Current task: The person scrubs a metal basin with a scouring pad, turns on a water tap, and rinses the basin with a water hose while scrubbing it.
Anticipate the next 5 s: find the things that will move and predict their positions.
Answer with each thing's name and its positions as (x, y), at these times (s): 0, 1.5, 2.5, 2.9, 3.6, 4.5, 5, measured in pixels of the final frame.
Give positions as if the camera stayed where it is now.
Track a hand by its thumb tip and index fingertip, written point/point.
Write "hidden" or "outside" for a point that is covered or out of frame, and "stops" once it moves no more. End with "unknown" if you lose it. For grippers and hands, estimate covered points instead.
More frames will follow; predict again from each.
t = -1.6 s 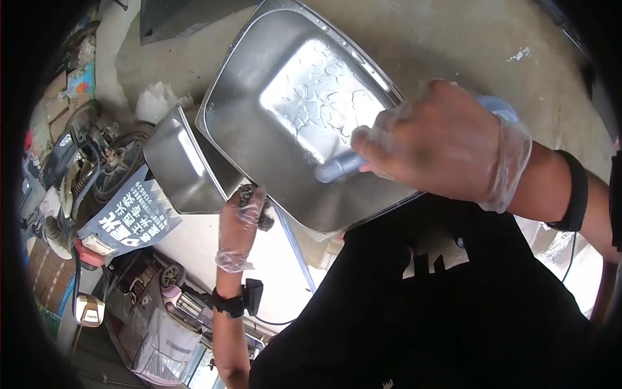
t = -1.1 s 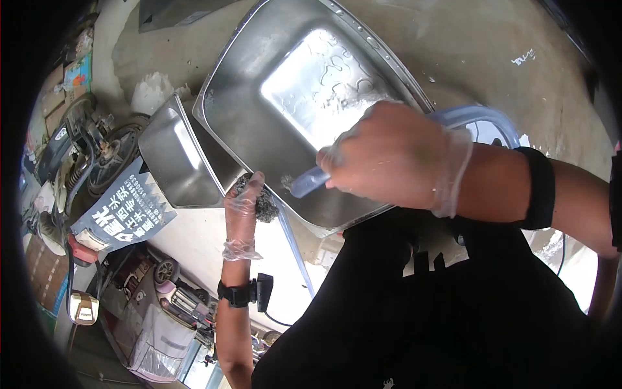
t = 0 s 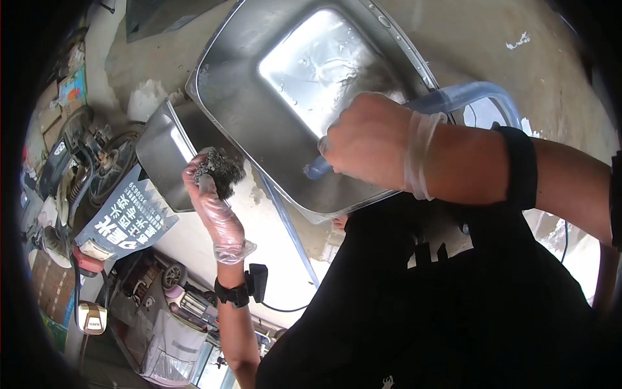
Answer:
steel wool scouring pad: (220, 171) (324, 201) (326, 208) (301, 190) (284, 177) (321, 182) (227, 118)
translucent blue water hose: (466, 92) (490, 63) (492, 63) (492, 65) (488, 66) (499, 69) (491, 69)
left hand: (207, 170)/(213, 153) (312, 208)/(329, 188) (306, 216)/(324, 190) (292, 206)/(303, 188) (297, 209)/(301, 188) (318, 194)/(326, 187) (224, 145)/(235, 127)
right hand: (350, 164)/(355, 156) (392, 110)/(387, 108) (389, 108)/(385, 102) (391, 110)/(384, 104) (383, 117)/(379, 110) (386, 109)/(384, 104) (388, 114)/(384, 111)

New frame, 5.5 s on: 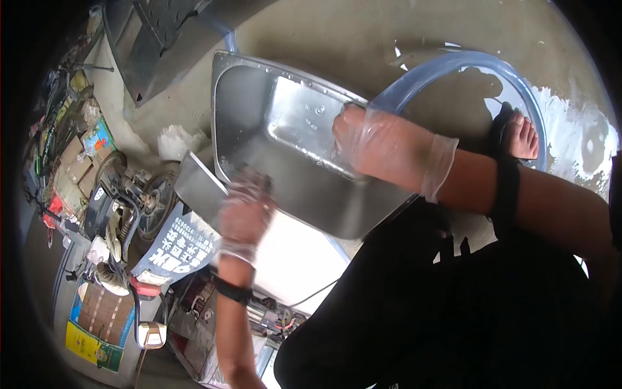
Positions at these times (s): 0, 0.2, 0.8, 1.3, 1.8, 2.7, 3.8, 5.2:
large stainless steel basin: (306, 141) (306, 141) (306, 141) (306, 141) (306, 141) (306, 141) (298, 128) (259, 158)
steel wool scouring pad: (255, 181) (279, 191) (250, 164) (249, 160) (268, 168) (224, 170) (391, 208) (373, 97)
translucent blue water hose: (465, 59) (469, 60) (460, 34) (472, 26) (547, 144) outside stops
left hand: (264, 197)/(262, 174) (284, 208)/(282, 179) (249, 176)/(246, 152) (238, 174)/(243, 153) (271, 176)/(261, 157) (226, 175)/(224, 154) (262, 238)/(263, 235) (188, 300)/(130, 284)
right hand: (369, 133)/(365, 132) (374, 130)/(370, 129) (377, 100)/(372, 96) (369, 87)/(366, 81) outside (360, 126)/(309, 61) (403, 225)/(383, 192) (369, 118)/(361, 84)

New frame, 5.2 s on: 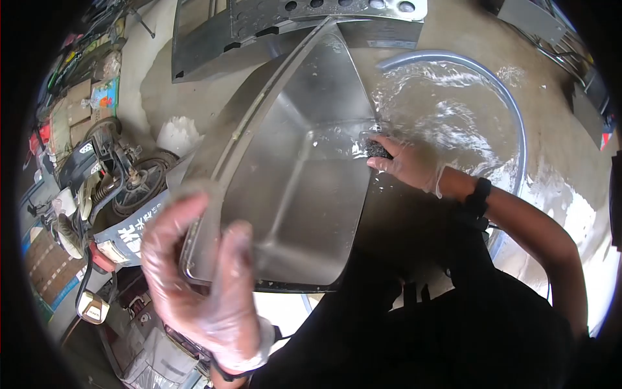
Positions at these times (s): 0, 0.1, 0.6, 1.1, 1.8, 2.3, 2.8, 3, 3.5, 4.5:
large stainless steel basin: (287, 165) (283, 164) (333, 159) (369, 197) (278, 166) (295, 167) (293, 165) (284, 152) (263, 167) (243, 185)
steel wool scouring pad: (377, 150) (376, 152) hidden hidden (387, 189) (365, 193) (374, 124) (371, 134) (371, 120) (367, 175)
left hand: (249, 223)/(186, 195) (254, 242)/(199, 238) (339, 315)/(332, 312) (318, 294)/(311, 273) (202, 198)/(197, 191) (256, 152)/(242, 149) (258, 130)/(234, 80) (250, 138)/(227, 87) (225, 142)/(200, 105) (175, 148)/(211, 107)
right hand: (371, 164)/(370, 138) (370, 166)/(368, 138) (376, 173)/(368, 146) (403, 164)/(393, 135) (393, 207)/(375, 178) (383, 204)/(361, 197) (403, 144)/(382, 132) (395, 150)/(374, 136) (383, 156)/(366, 137) (382, 184)/(361, 175)

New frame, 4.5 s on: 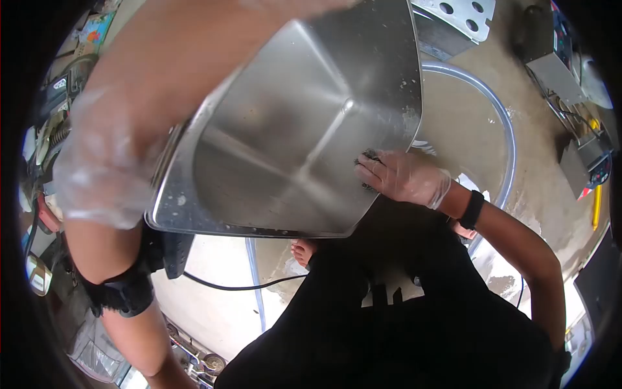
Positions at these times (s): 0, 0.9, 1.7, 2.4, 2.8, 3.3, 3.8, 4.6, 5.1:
large stainless steel basin: (296, 131) (291, 131) (305, 135) (301, 109) (309, 101) (313, 117) (307, 108) (295, 119) (293, 144)
steel wool scouring pad: (369, 167) (324, 227) (374, 176) (370, 185) (367, 190) (390, 97) (364, 192) (358, 200) (372, 174)
left hand: (252, 4)/(269, 15) (251, 178)/(240, 201) (281, 155)/(278, 146) (293, 155)/(291, 145) (297, 157)/(295, 152) (290, 156)/(286, 153) (275, 154)/(276, 141) (254, 149)/(251, 144) (255, 140)/(255, 129)
right hand: (383, 180)/(364, 166) (336, 248)/(313, 224) (397, 155)/(375, 149) (394, 166)/(378, 155) (368, 191)/(355, 174) (392, 135)/(368, 116) (388, 192)/(360, 184) (373, 220)/(344, 202) (398, 198)/(364, 184)

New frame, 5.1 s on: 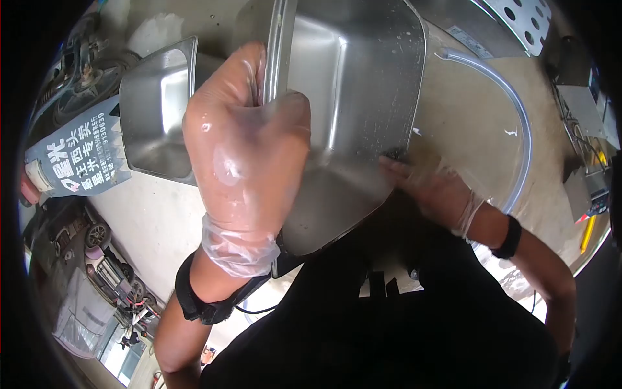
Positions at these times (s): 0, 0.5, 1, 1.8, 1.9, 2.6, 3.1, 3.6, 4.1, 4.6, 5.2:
large stainless steel basin: (340, 112) (340, 123) (360, 123) (342, 123) (338, 120) (354, 113) (363, 100) (367, 75) (364, 57) (388, 62) (340, 93)
steel wool scouring pad: (395, 160) (383, 187) (394, 153) (364, 143) (367, 170) (422, 75) (427, 60) (399, 116) (390, 170) (373, 126) (407, 95)
left hand: (289, 98)/(287, 84) (297, 99)/(299, 78) (293, 97)/(302, 77) (297, 91)/(290, 65) (284, 90)/(277, 66) (297, 93)/(307, 74) (302, 93)/(316, 75) (328, 108)/(340, 87) (373, 124)/(377, 112) (365, 131)/(373, 114) (290, 226)/(264, 236)
right hand: (418, 191)/(385, 170) (395, 204)/(373, 183) (410, 187)/(386, 174) (379, 159)/(359, 149) (377, 180)/(362, 173) (439, 95)/(416, 81) (432, 121)/(409, 109) (418, 134)/(401, 116) (393, 165)/(378, 147) (377, 139)/(367, 125) (422, 119)/(400, 98)

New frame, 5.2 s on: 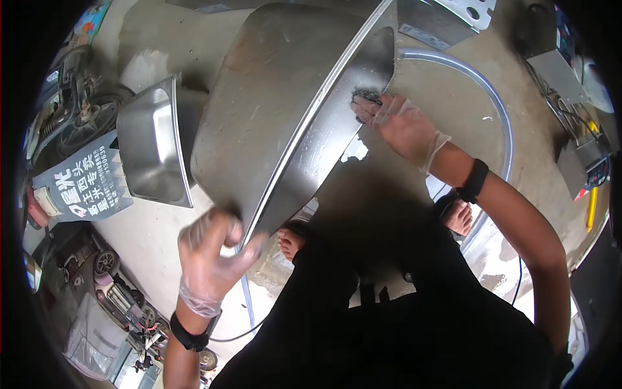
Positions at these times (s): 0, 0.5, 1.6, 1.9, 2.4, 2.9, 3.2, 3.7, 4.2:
large stainless steel basin: (292, 112) (291, 117) (270, 93) (252, 84) (249, 67) (253, 46) (269, 43) (244, 56) (254, 50)
steel wool scouring pad: (365, 101) (366, 104) (337, 124) (350, 136) (349, 147) (347, 160) (367, 119) (395, 57) (360, 116)
left hand: (257, 232)/(232, 240) (283, 224)/(284, 224) (221, 135)/(208, 109) (220, 125)/(204, 100) (236, 114)/(215, 117) (255, 108)/(213, 155) (256, 109)/(217, 155) (238, 116)/(219, 132) (235, 124)/(213, 145)
right hand: (383, 122)/(359, 105) (385, 124)/(356, 106) (357, 139)/(337, 124) (366, 152)/(342, 140) (358, 170)/(335, 149) (349, 187)/(317, 166) (332, 220)/(277, 199) (404, 98)/(381, 69) (382, 141)/(357, 108)

